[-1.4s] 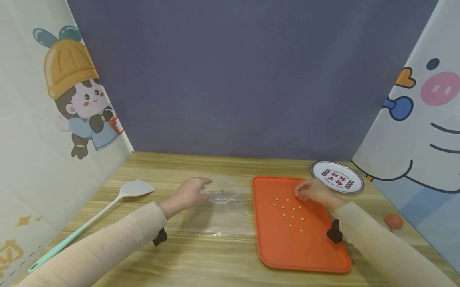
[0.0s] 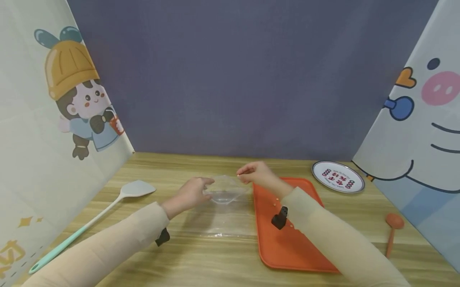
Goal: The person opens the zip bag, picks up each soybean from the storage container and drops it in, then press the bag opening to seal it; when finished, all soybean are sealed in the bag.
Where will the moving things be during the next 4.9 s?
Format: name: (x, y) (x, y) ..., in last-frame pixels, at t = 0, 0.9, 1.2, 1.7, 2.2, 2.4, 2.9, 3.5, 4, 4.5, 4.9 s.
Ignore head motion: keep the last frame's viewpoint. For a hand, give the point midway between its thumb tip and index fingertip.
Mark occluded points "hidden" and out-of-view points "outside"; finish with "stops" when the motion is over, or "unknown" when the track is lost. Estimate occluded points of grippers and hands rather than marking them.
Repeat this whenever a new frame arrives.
yellow soybean: (288, 200) (288, 200) (288, 200) (288, 200) (288, 200) (288, 200) (291, 199) (281, 186) (259, 182) (233, 181) hidden
right hand: (239, 177) (238, 178) (255, 178) (281, 187) (294, 200) (292, 202) (293, 200) (283, 187) (260, 184) (234, 183) (235, 181)

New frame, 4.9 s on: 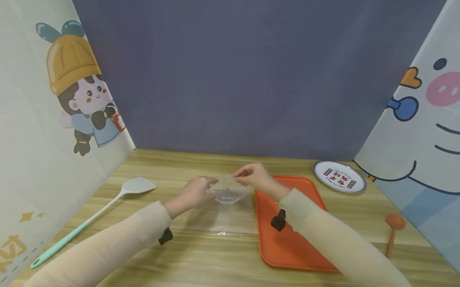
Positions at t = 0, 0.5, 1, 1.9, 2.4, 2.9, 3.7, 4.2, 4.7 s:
yellow soybean: (278, 198) (278, 198) (278, 198) (280, 197) (279, 182) (262, 179) (232, 178) hidden hidden
right hand: (236, 179) (268, 181) (282, 194) (282, 197) (281, 183) (263, 180) (234, 180) (236, 179) (265, 181)

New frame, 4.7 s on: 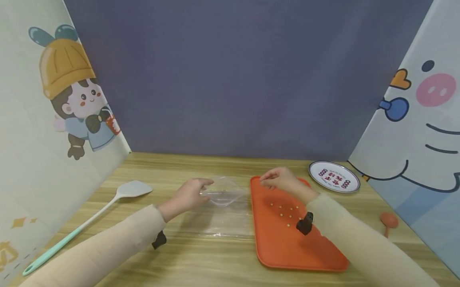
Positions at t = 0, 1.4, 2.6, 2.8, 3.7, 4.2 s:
yellow soybean: (272, 204) (274, 202) (238, 179) (230, 179) hidden hidden
right hand: (262, 183) (275, 199) (239, 181) (232, 181) (254, 180) (282, 185)

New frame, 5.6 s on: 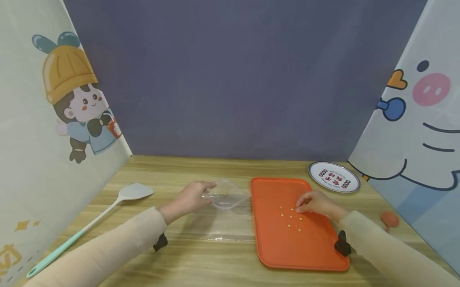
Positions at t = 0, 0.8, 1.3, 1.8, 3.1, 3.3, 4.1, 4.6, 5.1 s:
yellow soybean: (297, 208) (291, 192) (272, 180) (247, 179) hidden hidden hidden hidden hidden
yellow soybean: (292, 209) (292, 209) (292, 209) (292, 209) (292, 209) (292, 209) (292, 209) (292, 209) (291, 193)
right hand: (299, 211) (292, 192) (273, 181) (248, 181) (264, 180) (276, 185) (295, 209) (294, 211) (293, 194)

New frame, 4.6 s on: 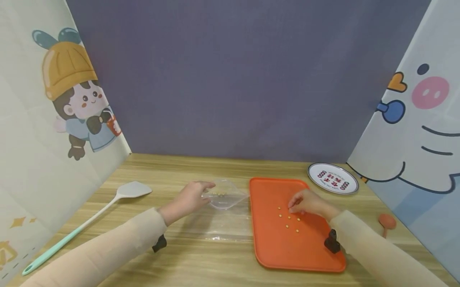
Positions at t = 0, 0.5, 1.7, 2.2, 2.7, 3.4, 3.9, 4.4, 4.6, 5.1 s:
yellow soybean: (290, 210) (289, 193) (237, 179) (230, 180) hidden hidden hidden hidden hidden hidden
yellow soybean: (279, 208) (279, 208) (279, 208) (279, 208) (279, 208) (279, 208) (279, 208) (279, 207) (280, 203) (272, 192)
right hand: (292, 211) (290, 195) (238, 181) (231, 182) (252, 184) (281, 200) (281, 209) (282, 209) (283, 206) (275, 195)

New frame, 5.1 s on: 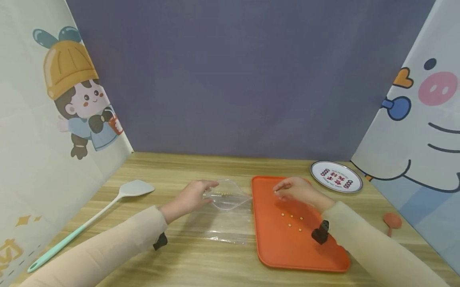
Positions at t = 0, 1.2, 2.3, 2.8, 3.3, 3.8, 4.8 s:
yellow soybean: (275, 191) (230, 184) hidden hidden hidden hidden hidden
yellow soybean: (282, 214) (282, 214) (282, 214) (282, 214) (282, 210) (278, 194) (237, 181)
right hand: (277, 194) (231, 186) (280, 198) (284, 215) (284, 211) (279, 195) (238, 183)

